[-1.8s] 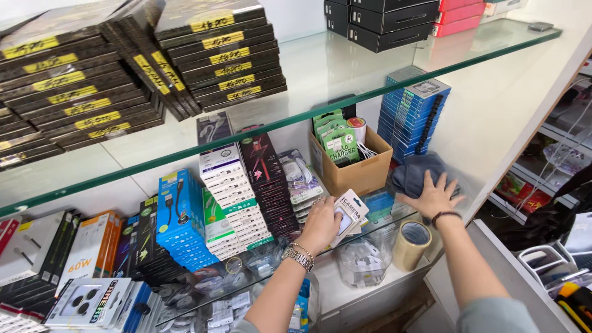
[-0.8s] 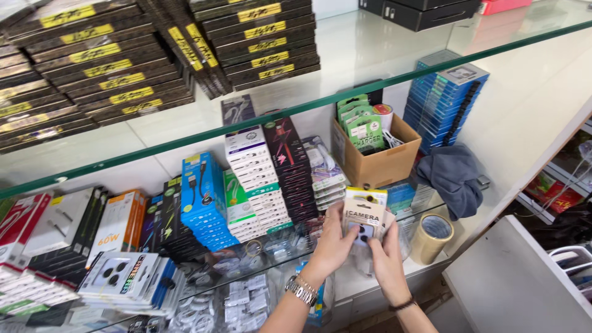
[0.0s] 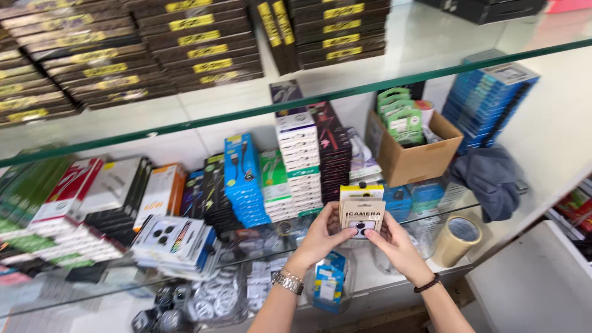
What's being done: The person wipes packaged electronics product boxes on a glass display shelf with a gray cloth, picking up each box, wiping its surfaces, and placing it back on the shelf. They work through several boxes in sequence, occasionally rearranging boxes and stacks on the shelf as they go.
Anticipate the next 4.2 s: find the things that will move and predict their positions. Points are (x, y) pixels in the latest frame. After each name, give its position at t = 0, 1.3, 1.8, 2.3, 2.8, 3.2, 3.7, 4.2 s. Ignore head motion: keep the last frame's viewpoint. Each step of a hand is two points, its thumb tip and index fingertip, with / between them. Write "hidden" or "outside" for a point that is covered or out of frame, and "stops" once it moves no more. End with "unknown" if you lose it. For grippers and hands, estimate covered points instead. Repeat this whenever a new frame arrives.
gray cloth: (488, 179) (488, 179) (488, 179) (488, 179) (482, 170) (460, 182) (454, 171) (466, 186)
bunch of white and yellow camera lens packs: (362, 213) (289, 261) (288, 243) (294, 229) (288, 235) stops
left hand: (356, 230)/(351, 207) (283, 269)/(286, 241) (284, 246)/(285, 231) (296, 254)/(294, 229) (370, 230)/(368, 214) (421, 158)/(424, 151) (403, 158)/(406, 150) (442, 193)/(443, 176)
right hand: (366, 231)/(365, 207) (319, 208)/(302, 205) (332, 235)/(327, 233) (306, 217)/(324, 208) (454, 181)/(505, 148) (456, 185)/(466, 168) (424, 149)/(417, 128) (427, 169)/(429, 150)

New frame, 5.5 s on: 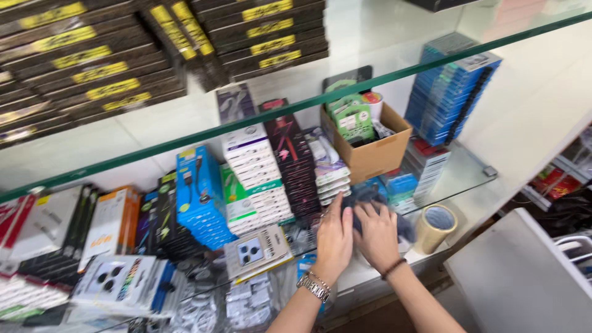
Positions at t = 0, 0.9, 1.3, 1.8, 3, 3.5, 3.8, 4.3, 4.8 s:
gray cloth: (370, 203) (351, 222) (379, 197) (414, 165) (394, 204) (386, 196) stops
bunch of white and yellow camera lens packs: (258, 252) (266, 249) (243, 248) (349, 221) hidden hidden hidden hidden hidden
black and pink cable box: hidden hidden hidden (121, 216) (121, 216) (121, 216) (121, 216) (121, 201) (206, 222)
left hand: (348, 207)/(340, 191) (256, 273)/(259, 226) (250, 269)/(228, 227) (334, 246)/(334, 208) (409, 202)/(408, 187) (360, 190)/(361, 181) (245, 206)/(242, 195) (98, 202)/(103, 200) (201, 260)/(147, 239)
right hand: (360, 225)/(364, 205) (352, 233)/(355, 215) (255, 283)/(250, 261) (397, 172)/(424, 159) (400, 156)/(403, 133) (379, 193)/(378, 190) (272, 219)/(269, 215) (172, 207)/(168, 208) (241, 223)/(235, 201)

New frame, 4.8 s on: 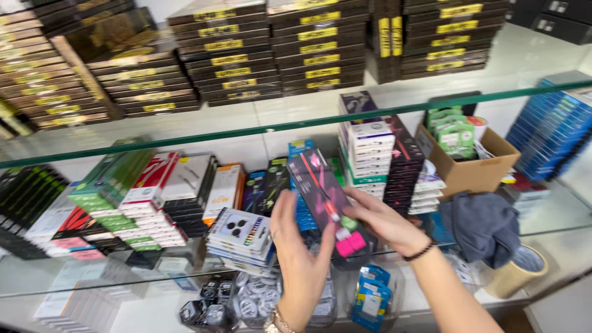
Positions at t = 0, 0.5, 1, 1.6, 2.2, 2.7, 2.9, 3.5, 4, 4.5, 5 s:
gray cloth: (483, 227) (476, 219) (498, 244) (477, 269) (500, 254) (472, 220) stops
black and pink cable box: (326, 202) (436, 266) (455, 276) (470, 223) (432, 220) (445, 211) (440, 185) (493, 196) (394, 134) (400, 133) (400, 133)
left hand: (331, 227)/(294, 200) (425, 248)/(437, 248) (458, 257)/(461, 256) (466, 225)/(462, 210) (428, 207)/(422, 196) (433, 213)/(428, 194) (434, 174)/(425, 157) (457, 190)/(457, 174) (339, 124)/(328, 111) (351, 133)/(333, 118) (229, 235)/(214, 217)
right hand: (348, 211)/(338, 193) (461, 225)/(480, 204) (492, 226)/(500, 216) (469, 260)/(488, 245) (503, 242)/(520, 237) (460, 208)/(453, 176) (470, 188)/(461, 163) (513, 180)/(495, 168) (417, 134)/(412, 127) (406, 149)/(416, 133) (266, 236)/(264, 205)

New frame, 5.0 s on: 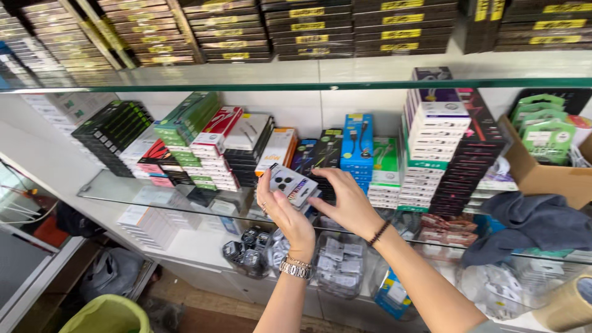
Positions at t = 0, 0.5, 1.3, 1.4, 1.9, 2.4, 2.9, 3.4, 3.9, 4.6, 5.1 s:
gray cloth: (532, 227) (532, 227) (532, 227) (532, 227) (532, 227) (532, 227) outside outside outside (570, 265) outside
white camera lens protector box: (290, 188) (306, 180) (428, 239) (435, 242) (410, 264) (422, 260) (483, 254) (493, 230) (501, 229) (544, 235) (548, 229)
left hand: (278, 191)/(267, 172) (249, 198)/(252, 186) (427, 244)/(416, 216) (436, 255)/(422, 218) (403, 264)/(401, 246) (424, 255)/(415, 231) (487, 249)/(471, 221) (493, 226)/(483, 217) (500, 225)/(490, 218) (547, 227)/(538, 218) (535, 224)/(558, 225)
right hand: (311, 202)/(315, 172) (306, 209)/(314, 167) (435, 241)/(442, 240) (446, 240)/(452, 240) (423, 217)/(428, 214) (403, 193)/(405, 185) (587, 251)/outside outside outside outside (566, 225)/outside

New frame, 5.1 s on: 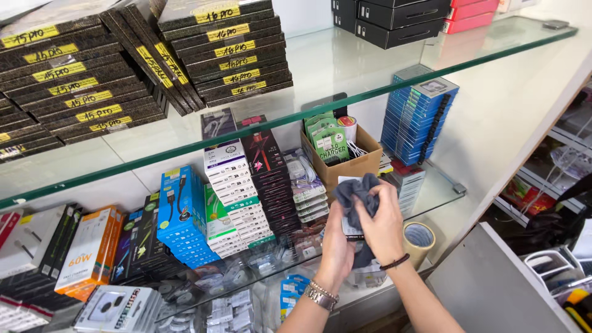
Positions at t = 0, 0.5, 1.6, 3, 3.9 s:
gray cloth: (359, 203) (386, 198) (425, 234) (403, 227) (418, 255)
white camera lens protector box: (352, 205) (371, 202) (374, 199) (361, 214) (388, 198)
left hand: (338, 208)/(354, 200) (380, 208)/(373, 190) (366, 199)/(363, 188) (358, 206)/(361, 199) (373, 187)/(376, 193)
right hand: (354, 200)/(370, 195) (400, 169)/(401, 160) (437, 204)/(434, 192) (408, 182)/(406, 175) (404, 226)/(409, 204)

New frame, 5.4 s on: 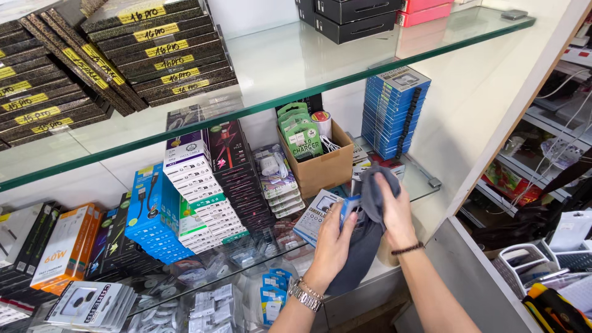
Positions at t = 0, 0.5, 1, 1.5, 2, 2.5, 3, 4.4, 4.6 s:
gray cloth: (368, 222) (396, 248) (388, 220) (364, 226) (342, 225) (329, 236) (361, 247) (348, 236) (350, 235)
blue and white camera lens box: (350, 209) (376, 176) (364, 179) (364, 179) (364, 179) (364, 179) (364, 179) hidden hidden
blue and white camera lens box: (317, 216) (332, 210) (323, 210) (334, 223) (317, 203) (289, 185) (337, 189) (369, 177) (369, 177)
blue and white camera lens box: hidden hidden (302, 225) (302, 225) (302, 225) (302, 225) (302, 225) (329, 232) (334, 214)
left hand: (353, 215)/(351, 206) (336, 195)/(324, 185) (331, 216)/(316, 203) (329, 214)/(332, 206) (310, 201)/(313, 195) (284, 188)/(283, 179) (316, 186)/(317, 180) (336, 237)/(331, 225) (330, 222)/(325, 221)
right hand: (375, 180)/(369, 176) (396, 199)/(395, 197) (387, 184)/(400, 178) (357, 181)/(361, 166) (336, 182)/(332, 177) (321, 201)/(327, 183) (358, 205)/(361, 189) (344, 197)/(342, 194) (355, 200)/(352, 192)

